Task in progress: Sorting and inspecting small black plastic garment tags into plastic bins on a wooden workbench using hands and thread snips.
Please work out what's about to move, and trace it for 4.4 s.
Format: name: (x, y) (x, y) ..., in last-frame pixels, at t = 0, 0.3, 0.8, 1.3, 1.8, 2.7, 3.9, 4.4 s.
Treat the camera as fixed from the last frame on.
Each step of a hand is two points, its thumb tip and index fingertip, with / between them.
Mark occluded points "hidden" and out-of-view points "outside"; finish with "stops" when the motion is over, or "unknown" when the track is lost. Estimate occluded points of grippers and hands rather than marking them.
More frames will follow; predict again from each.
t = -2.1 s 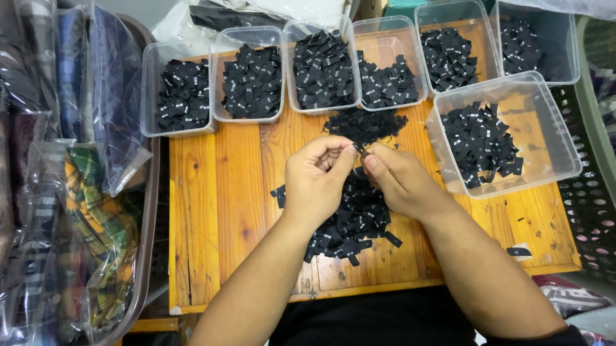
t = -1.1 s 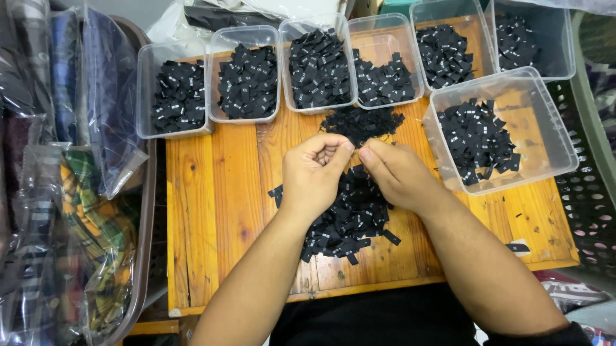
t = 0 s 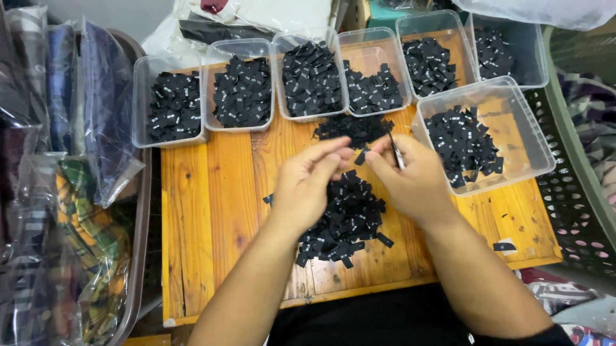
black and silver thread snips: (397, 154) (493, 131) (440, 151) (356, 162) (340, 169) hidden (376, 146) (360, 147)
small black garment tag: hidden hidden hidden (313, 167) (324, 171) (327, 151) (346, 149) (337, 143)
left hand: (335, 158)/(349, 140) (280, 162)/(290, 160) (317, 165)/(308, 159) (324, 167)/(319, 168) (324, 182)/(317, 181) (323, 160)/(324, 156) (345, 156)/(345, 144) (335, 147)/(335, 141)
right hand: (371, 154)/(374, 151) (473, 122)/(482, 131) (420, 145)/(432, 135) (358, 164)/(360, 165) (348, 166)/(353, 169) (363, 149)/(370, 157) (352, 153)/(351, 153) (367, 148)/(356, 139)

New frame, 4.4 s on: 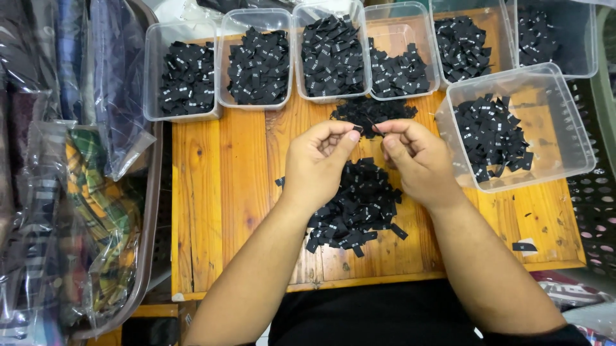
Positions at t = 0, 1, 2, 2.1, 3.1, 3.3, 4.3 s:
black and silver thread snips: (381, 135) (379, 137) (369, 137) (369, 137) (381, 127) (391, 133) (514, 125)
left hand: (355, 133)/(356, 127) (354, 132)/(347, 119) (357, 132)/(348, 118) (356, 131)/(347, 119) (355, 134)/(348, 118) (352, 139)/(353, 118) (286, 137)/(305, 136)
right hand: (390, 136)/(378, 125) (386, 142)/(380, 129) (376, 144)/(371, 133) (375, 143)/(370, 133) (385, 129)/(379, 122) (380, 136)/(381, 124) (503, 122)/(509, 117)

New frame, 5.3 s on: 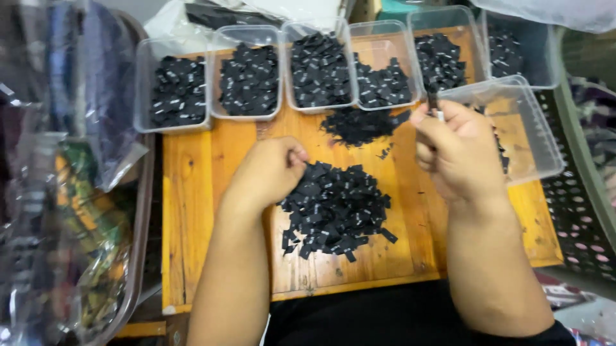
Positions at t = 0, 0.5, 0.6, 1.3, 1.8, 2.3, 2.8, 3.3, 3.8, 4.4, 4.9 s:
black and silver thread snips: (435, 108) (278, 93) (278, 98) (350, 166) (369, 170) (386, 168) (389, 159) (399, 149) (390, 151) (382, 153) (385, 152)
small black garment tag: hidden hidden hidden hidden (340, 166) (346, 161) (355, 175) (356, 159) (346, 143) (347, 151) (346, 152)
left hand: (292, 160)/(305, 161) (300, 169)/(305, 164) (299, 165)/(302, 161) (327, 179)/(330, 173) (333, 167)/(340, 151) (343, 161)/(348, 157) (354, 165)/(359, 182) (352, 159)/(358, 142) (344, 147)/(344, 136) (350, 153)/(345, 123) (345, 157)/(347, 141)
right hand: (415, 112)/(421, 119) (270, 100)/(277, 93) (273, 104)/(275, 89) (341, 160)/(340, 154) (344, 165)/(345, 151) (369, 146)/(350, 141) (364, 175)/(354, 169) (364, 159)/(364, 155) (355, 156)/(358, 145) (351, 160)/(354, 151) (354, 158)/(356, 153)

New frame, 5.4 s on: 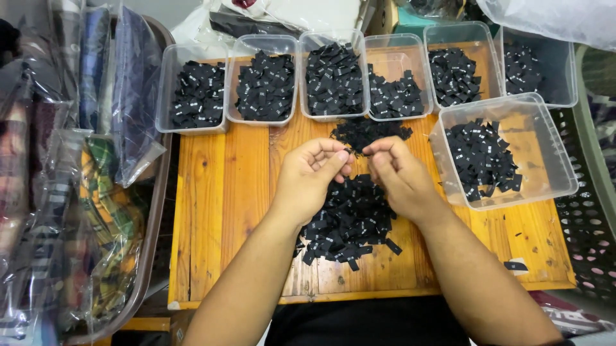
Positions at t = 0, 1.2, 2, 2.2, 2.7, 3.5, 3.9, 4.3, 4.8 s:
black and silver thread snips: (368, 156) (364, 162) (359, 154) (357, 150) (369, 155) (389, 163) (487, 162) (515, 155) (415, 172)
small black garment tag: (349, 151) (354, 158) (351, 150) (351, 147) (352, 147) (362, 156) hidden hidden hidden
left hand: (345, 153)/(348, 148) (349, 159)/(352, 152) (348, 152)/(351, 148) (348, 149)/(352, 147) (347, 149)/(350, 147) (359, 161)/(362, 143) (328, 169)/(336, 167) (322, 181)/(335, 173) (335, 180)/(347, 146)
right hand: (381, 152)/(367, 148) (361, 169)/(363, 156) (361, 158)/(362, 151) (361, 155)/(362, 150) (360, 153)/(362, 151) (367, 159)/(366, 153) (463, 152)/(464, 146) (492, 150)/(490, 154) (386, 167)/(384, 148)

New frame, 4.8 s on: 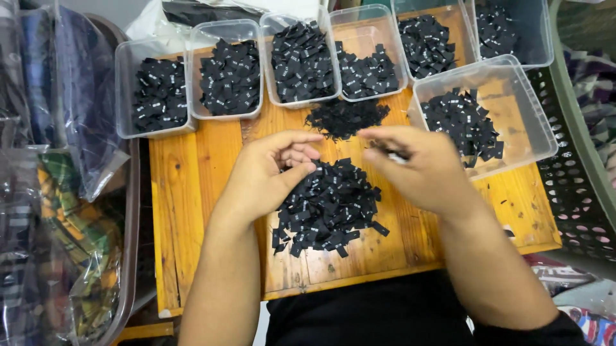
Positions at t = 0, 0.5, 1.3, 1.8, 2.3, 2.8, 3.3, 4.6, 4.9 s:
black and silver thread snips: (392, 153) (366, 156) (370, 161) (375, 155) (374, 150) (373, 144) (350, 143) stops
small black garment tag: hidden (336, 154) (339, 153) (341, 152) (341, 154) (340, 147) (330, 138) (334, 142) (335, 141)
left hand: (311, 170)/(319, 133) (334, 151)/(336, 137) (342, 157)/(335, 137) (340, 154)/(340, 128) (338, 159)/(332, 121) (342, 155)/(343, 141) (324, 142)/(327, 135) (332, 145)/(335, 144) (332, 144)/(335, 144)
right hand: (362, 150)/(358, 130) (339, 156)/(340, 148) (340, 154)/(339, 147) (346, 152)/(347, 142) (347, 155)/(347, 144) (349, 144)/(350, 137) (355, 143)/(346, 137) (352, 150)/(347, 140) (352, 150)/(348, 142)

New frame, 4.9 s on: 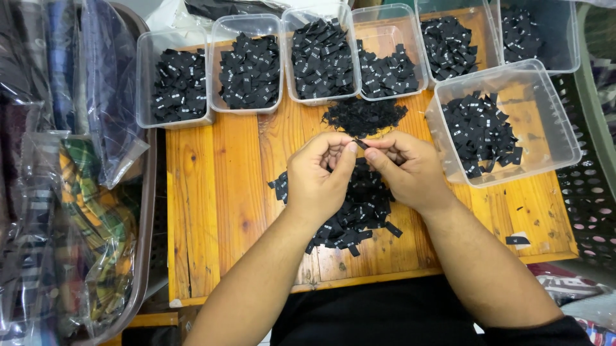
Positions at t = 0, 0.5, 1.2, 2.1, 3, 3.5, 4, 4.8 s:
black and silver thread snips: (365, 145) (363, 144) (365, 146) (364, 145) (393, 146) (507, 124) (498, 132) (372, 153)
small black garment tag: (356, 140) (355, 139) (357, 141) (358, 141) (366, 150) hidden hidden hidden
left hand: (354, 143)/(357, 143) (351, 143)/(356, 143) (354, 143)/(358, 145) (354, 143)/(359, 144) (353, 154)/(366, 138) (289, 161)/(307, 153) (320, 151)/(318, 148) (340, 168)/(351, 158)
right hand: (371, 149)/(367, 141) (370, 148)/(366, 143) (369, 149)/(364, 143) (368, 148)/(365, 144) (370, 143)/(371, 136) (484, 113)/(487, 105) (477, 112)/(504, 74) (360, 164)/(350, 164)

